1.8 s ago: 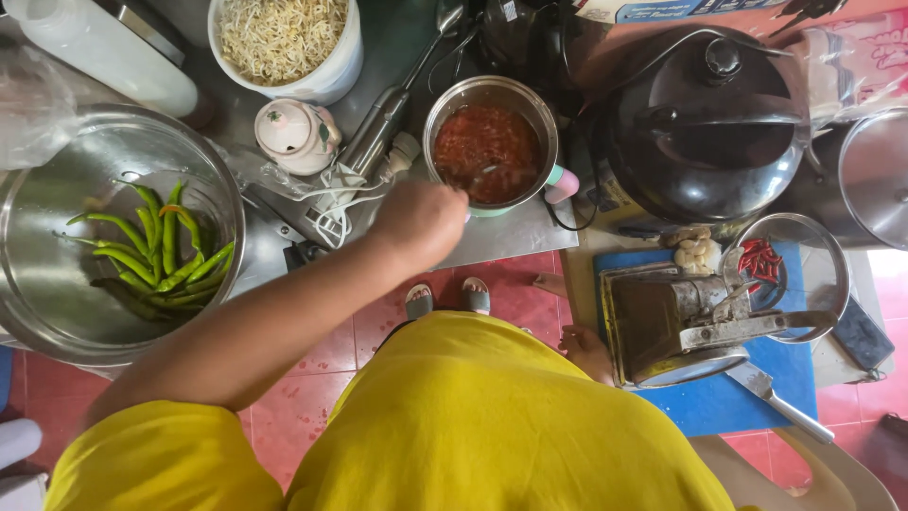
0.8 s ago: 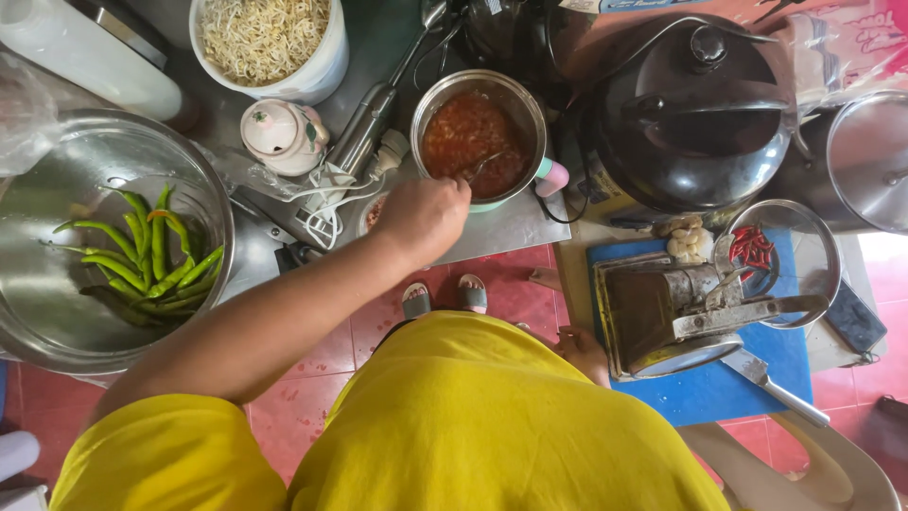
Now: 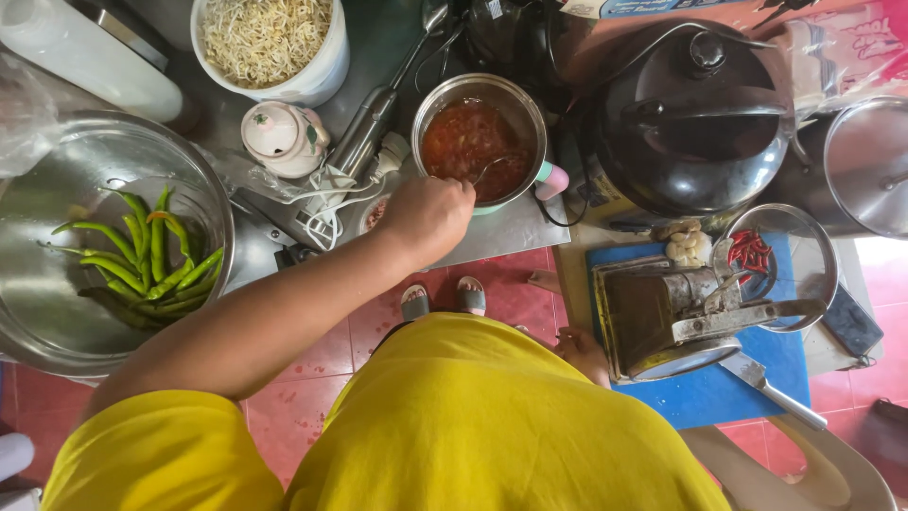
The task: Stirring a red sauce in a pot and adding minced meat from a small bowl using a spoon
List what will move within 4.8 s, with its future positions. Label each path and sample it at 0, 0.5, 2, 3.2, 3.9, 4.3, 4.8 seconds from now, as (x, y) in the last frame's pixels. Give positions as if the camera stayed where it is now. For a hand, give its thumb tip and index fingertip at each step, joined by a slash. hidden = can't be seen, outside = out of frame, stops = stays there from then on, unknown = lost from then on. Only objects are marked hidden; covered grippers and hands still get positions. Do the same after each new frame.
metal spoon: (481, 173) (440, 134) (450, 170) (447, 126) (468, 145) (456, 143) (457, 142)
left hand: (457, 207)/(456, 205) (420, 170)/(420, 167) (433, 199)/(428, 207) (427, 164)/(424, 165) (446, 177)/(446, 182) (433, 181)/(433, 180) (430, 176)/(429, 176)

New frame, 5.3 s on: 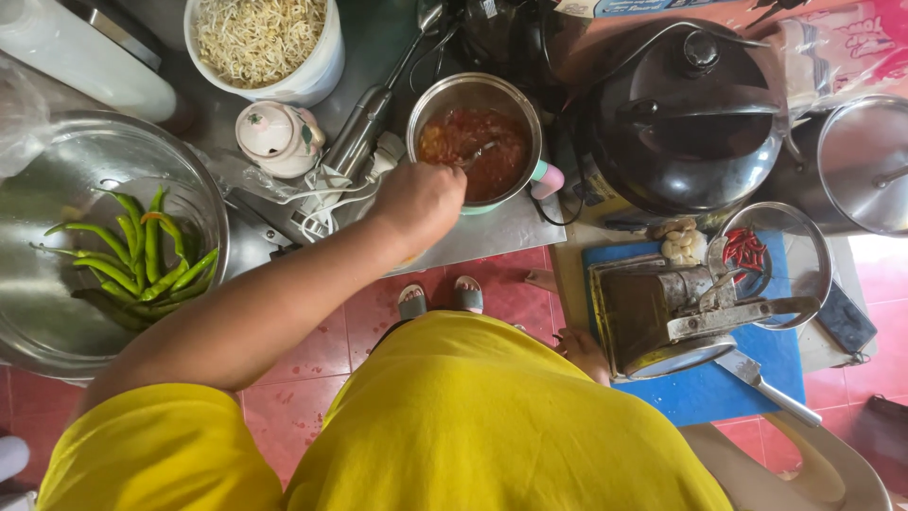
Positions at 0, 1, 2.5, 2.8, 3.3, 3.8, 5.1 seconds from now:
metal spoon: (470, 159) (470, 176) (438, 148) (452, 167) (508, 177) (483, 174) (475, 183)
left hand: (448, 191)/(447, 195) (443, 207)/(441, 207) (414, 185)/(415, 187) (457, 216)/(463, 190) (431, 240)/(428, 203) (409, 260)/(406, 235) (391, 261)/(388, 235)
right hand: (560, 332)/(559, 332) (558, 328)/(557, 329) (556, 324)/(554, 328) (527, 276)/(532, 256) (533, 177)/(530, 176) (521, 188)/(510, 180) (515, 203)/(507, 192)

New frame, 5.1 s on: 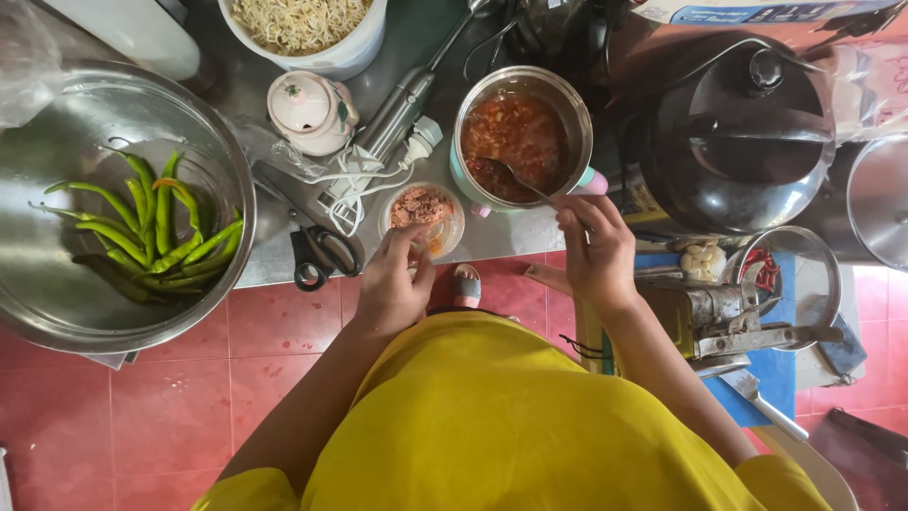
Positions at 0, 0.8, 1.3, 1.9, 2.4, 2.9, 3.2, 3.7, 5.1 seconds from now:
metal spoon: (528, 186) (530, 172) (556, 146) (525, 190) (561, 142) (544, 157) (572, 156) (566, 173) (590, 179)
left hand: (425, 255)/(427, 229) (424, 253)/(423, 231) (428, 248)/(421, 249) (430, 248)/(427, 243) (421, 258)/(416, 241) (427, 259)/(421, 243) (423, 258)/(419, 242) (425, 260)/(419, 244) (385, 248)/(381, 245)
right hand: (569, 211)/(560, 199) (574, 195)/(559, 188) (595, 177)/(585, 166) (558, 217)/(551, 208) (596, 171)/(586, 159) (577, 183)/(567, 170) (611, 182)/(603, 172) (622, 179)/(603, 174) (644, 231)/(635, 217)

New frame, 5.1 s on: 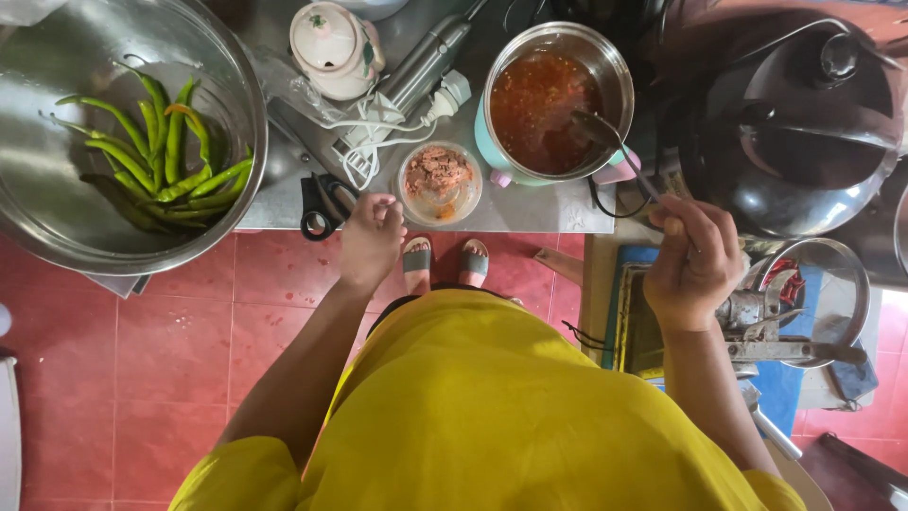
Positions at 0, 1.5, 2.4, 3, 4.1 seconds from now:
metal spoon: (624, 153) (456, 215) (470, 198) (445, 195) (479, 183)
left hand: (396, 207)/(392, 203) (414, 210)/(409, 171) (419, 206)/(408, 163) (418, 204)/(413, 162) (414, 197)/(412, 195)
right hand: (674, 216)/(666, 201) (481, 242)/(475, 229) (504, 244)/(497, 218) (474, 239)/(459, 201) (495, 212)/(501, 219)

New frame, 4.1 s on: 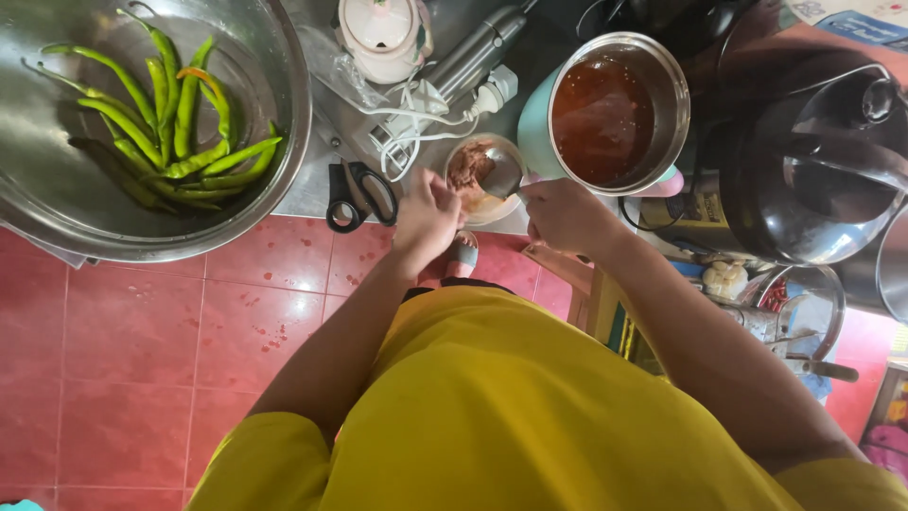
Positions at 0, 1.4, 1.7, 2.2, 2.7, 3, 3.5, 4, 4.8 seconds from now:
metal spoon: (515, 185) (489, 190) (490, 191) (505, 192) (484, 179) (486, 191) (531, 193) (534, 191) (538, 187)
left hand: (452, 194)/(447, 190) (459, 205)/(454, 203) (460, 203)/(454, 201) (453, 197)/(448, 193) (456, 201)/(449, 196) (453, 196)/(447, 190) (450, 198)/(446, 193) (436, 177)/(439, 163) (488, 192)/(489, 186)
right hand: (529, 215)/(534, 223) (504, 199)/(507, 215) (506, 211)/(507, 221) (532, 217)/(535, 220) (509, 207)/(525, 210) (510, 207)/(501, 200) (542, 208)/(536, 192) (543, 206)/(533, 191) (557, 218)/(544, 198)

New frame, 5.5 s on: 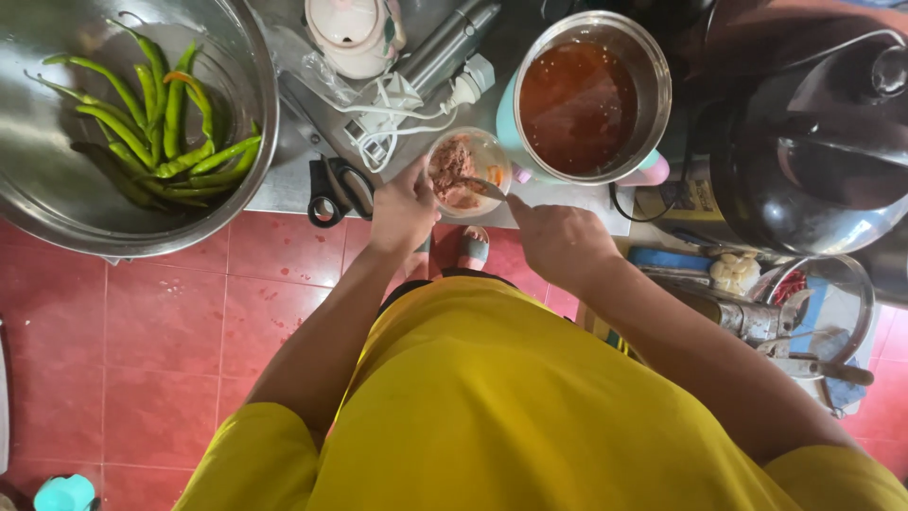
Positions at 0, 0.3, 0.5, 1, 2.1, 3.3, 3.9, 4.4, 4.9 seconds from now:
metal spoon: (494, 192) (485, 196) (476, 196) (473, 187) (479, 198) (610, 141) (619, 108) (590, 155) (627, 120)
left hand: (428, 181)/(431, 158) (428, 175)/(432, 149) (426, 173)/(431, 152) (425, 169)/(434, 153) (430, 158)/(446, 145) (406, 169)/(406, 148) (377, 194)/(377, 177) (381, 195)/(381, 178) (363, 200)/(352, 206)
right hand: (536, 229)/(514, 200) (520, 238)/(511, 216) (510, 240)/(497, 206) (508, 238)/(486, 192) (510, 220)/(503, 211) (631, 185)/(622, 149) (643, 141)/(639, 140) (637, 183)/(626, 174) (656, 154)/(654, 160)

